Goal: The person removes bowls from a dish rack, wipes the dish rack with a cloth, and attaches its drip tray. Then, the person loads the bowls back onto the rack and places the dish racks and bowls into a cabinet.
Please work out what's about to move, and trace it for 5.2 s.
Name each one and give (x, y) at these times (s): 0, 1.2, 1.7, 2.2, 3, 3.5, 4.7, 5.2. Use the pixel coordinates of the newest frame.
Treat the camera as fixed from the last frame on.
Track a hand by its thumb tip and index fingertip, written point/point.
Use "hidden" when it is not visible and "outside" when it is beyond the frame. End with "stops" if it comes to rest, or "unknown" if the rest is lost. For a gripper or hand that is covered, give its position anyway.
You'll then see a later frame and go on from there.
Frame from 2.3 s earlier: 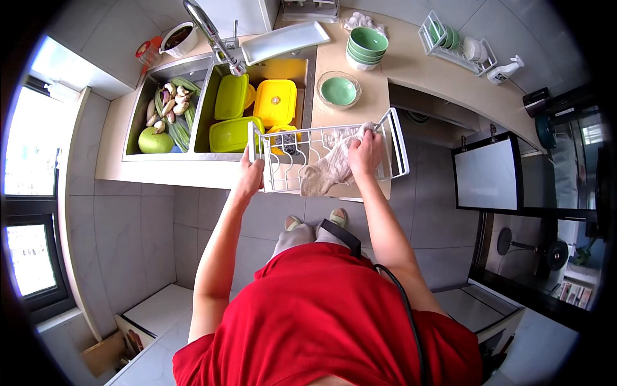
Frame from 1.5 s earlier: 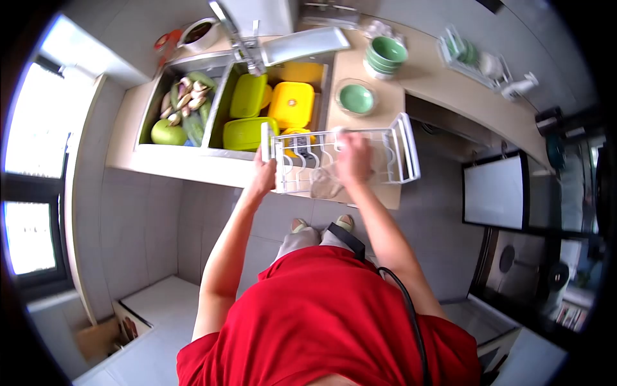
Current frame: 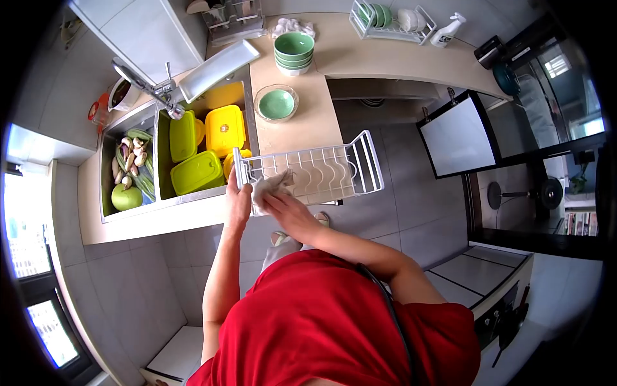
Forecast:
white wire dish rack: (308, 174) (300, 188) (317, 182) (423, 127) (391, 45) (377, 39) stops
beige cloth: (270, 187) (320, 89) (315, 104) stops
left hand: (247, 187)/(238, 168) (238, 212)/(227, 184) (245, 202)/(235, 173) (381, 100)/(376, 100) (354, 20)/(352, 23) (340, 18)/(339, 20) (187, 94)/(188, 105) (184, 94)/(184, 104)
right hand: (277, 214)/(267, 202) (334, 75)/(326, 72) (405, 187)/(400, 166) (486, 134)/(482, 124) (437, 42)/(434, 36) (418, 33)/(416, 30) outside/(271, 5) (245, 44)/(247, 46)

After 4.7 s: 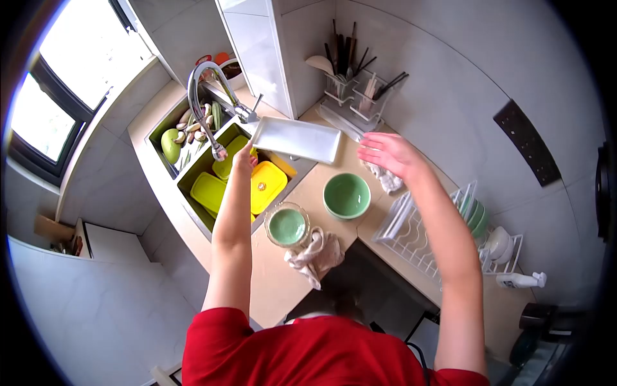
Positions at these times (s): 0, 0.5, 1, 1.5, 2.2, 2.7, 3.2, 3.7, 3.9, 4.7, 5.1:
white drip tray: (297, 140) (295, 139) (303, 131) (371, 164) (416, 317) (423, 301) (426, 295) (436, 289) (439, 286) (453, 272) (444, 271)
left hand: (250, 140)/(248, 146) (255, 132)/(253, 138) (253, 133)/(257, 133) (256, 163)/(258, 144) (352, 300)/(356, 289) (363, 278)/(366, 269) (366, 268)/(369, 259) (369, 255)/(370, 253) (371, 252)/(372, 250) (378, 241)/(378, 242) (381, 242)/(380, 244)
right hand: (371, 134)/(365, 136) (333, 140)/(337, 142) (348, 133)/(345, 133) (439, 174)/(429, 173) (433, 336)/(434, 324) (436, 316)/(436, 305) (437, 306)/(437, 298) (441, 303)/(441, 296) (439, 300)/(439, 295) (443, 288)/(442, 285) (443, 285)/(439, 283)

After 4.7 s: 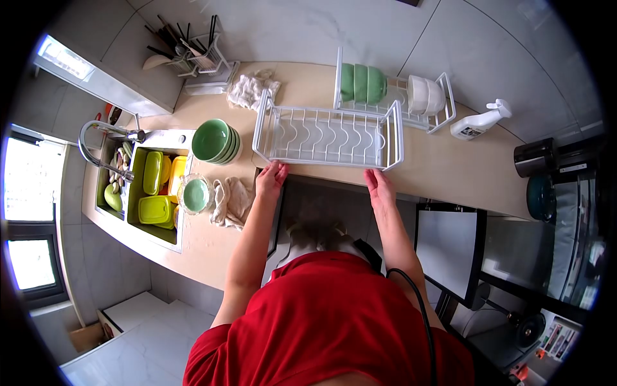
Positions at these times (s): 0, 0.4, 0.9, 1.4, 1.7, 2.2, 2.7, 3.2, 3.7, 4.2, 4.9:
white drip tray: (326, 141) (300, 145) stops
green bowl: (212, 140) (212, 140) (212, 140) (210, 139) (203, 138) (206, 103) (290, 131) (282, 127) (274, 127) (270, 128) (254, 128)
green bowl: (228, 152) (228, 152) (228, 152) (228, 152) (228, 152) (228, 152) (228, 152) (228, 152) (228, 152) (228, 152) (218, 142)
left hand: (274, 161)/(276, 161) (273, 160)/(276, 162) (183, 154)/(181, 148) (198, 145)/(197, 137) (194, 146)/(191, 137) (194, 118)/(195, 104) (285, 151)/(296, 146) (280, 145)/(296, 142) (271, 147)/(285, 140) (269, 162)/(281, 160) (205, 150)/(200, 144)
right hand: (375, 168)/(373, 167) (375, 166)/(369, 167) (224, 167)/(230, 151) (223, 141)/(230, 134) (214, 139)/(217, 124) (217, 104)/(236, 76) (288, 128)/(302, 111) (265, 119)/(283, 107) (262, 120)/(278, 110) (268, 120)/(286, 106) (223, 140)/(230, 130)

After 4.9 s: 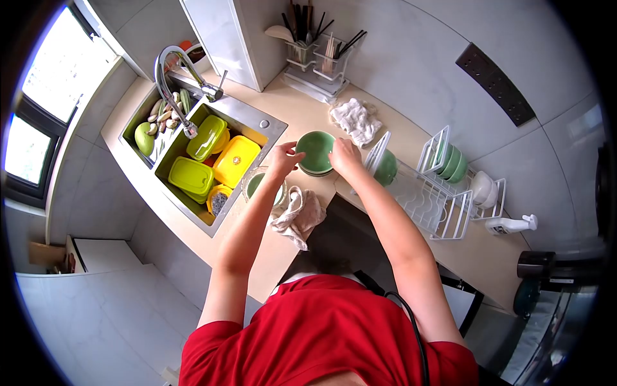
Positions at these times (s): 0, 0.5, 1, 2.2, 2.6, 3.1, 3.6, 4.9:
green bowl: (315, 152) (319, 138) (433, 193) (394, 176) stops
green bowl: (316, 171) (316, 171) (316, 171) (316, 171) (316, 171) (316, 171) (318, 155) (425, 200)
left hand: (305, 154)/(297, 144) (298, 142)/(293, 128) (412, 196)/(410, 185) (379, 193)/(392, 191) (381, 198)/(387, 196) (324, 160)/(316, 147) (302, 158)/(298, 146) (407, 210)/(414, 211)
right hand: (329, 155)/(338, 149) (340, 139)/(346, 126) (455, 189)/(446, 174) (391, 155)/(403, 164) (396, 160)/(400, 166) (353, 138)/(357, 131) (336, 153)/(336, 150) (432, 181)/(428, 187)

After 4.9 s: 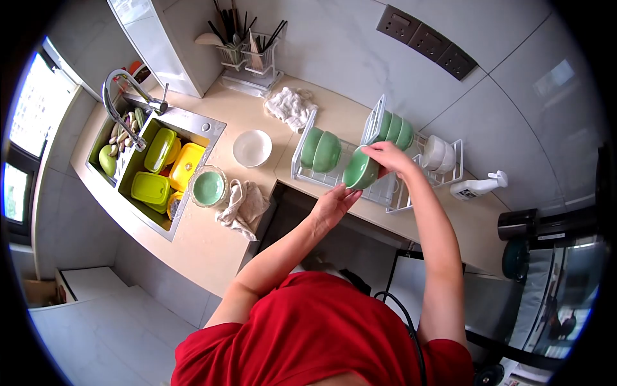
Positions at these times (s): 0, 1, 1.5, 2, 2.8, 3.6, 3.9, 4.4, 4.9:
green bowl: (361, 169) (338, 156) stops
white bowl: (252, 149) (252, 149) (252, 149) (252, 149) (237, 140) (268, 155) (248, 165) (242, 144) (243, 147)
left hand: (344, 183)/(353, 184) (318, 183)/(329, 183) (241, 147)/(229, 137) (238, 154)/(237, 143) (222, 145)/(225, 133) (248, 161)/(249, 144) (234, 176)/(227, 161) (226, 149)/(223, 135) (226, 152)/(227, 140)
right hand: (362, 148)/(364, 156) (341, 126)/(347, 151) (262, 136)/(268, 117) (267, 140)/(270, 140) (253, 142)/(258, 134) (286, 158)/(286, 141) (266, 168)/(266, 153) (252, 150)/(254, 144) (255, 152)/(255, 150)

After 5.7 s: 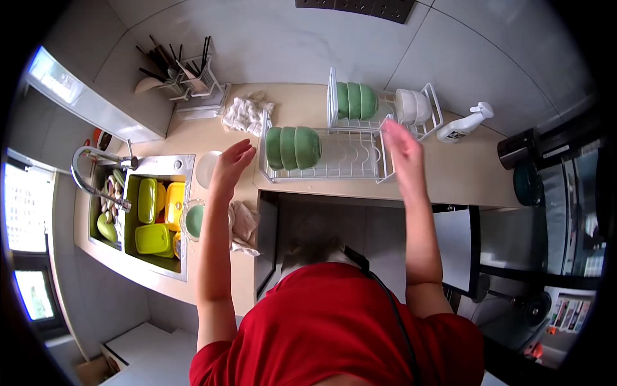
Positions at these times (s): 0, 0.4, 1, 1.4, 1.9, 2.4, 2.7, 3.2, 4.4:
white wire dish rack: (328, 152) (329, 152) (347, 218) (352, 272) (346, 222) (338, 188) (338, 170) (338, 159) (329, 147)
white drip tray: (330, 157) (331, 157) (348, 222) (353, 274) (348, 224) (339, 192) (339, 174) (338, 162) (331, 151)
green bowl: (274, 148) (274, 149) (286, 216) (308, 271) (313, 221) (309, 189) (308, 170) (308, 158) (300, 147)
green bowl: (288, 148) (287, 148) (303, 217) (320, 272) (322, 222) (317, 189) (316, 169) (316, 159) (308, 146)
green bowl: (308, 148) (307, 147) (326, 217) (337, 273) (335, 222) (329, 188) (328, 168) (327, 157) (320, 145)
left hand: (251, 150)/(248, 141) (264, 148)/(265, 144) (274, 230)/(274, 218) (301, 281)/(302, 272) (309, 227)/(307, 221) (304, 189)/(304, 183) (302, 167)/(303, 165) (303, 153)/(303, 151) (291, 144)/(289, 144)
right hand: (385, 135)/(384, 122) (394, 144)/(389, 140) (429, 231)/(424, 219) (412, 285)/(409, 277) (393, 228)/(391, 221) (385, 191)/(382, 187) (382, 169)/(379, 168) (378, 156)/(376, 156) (371, 139)/(371, 142)

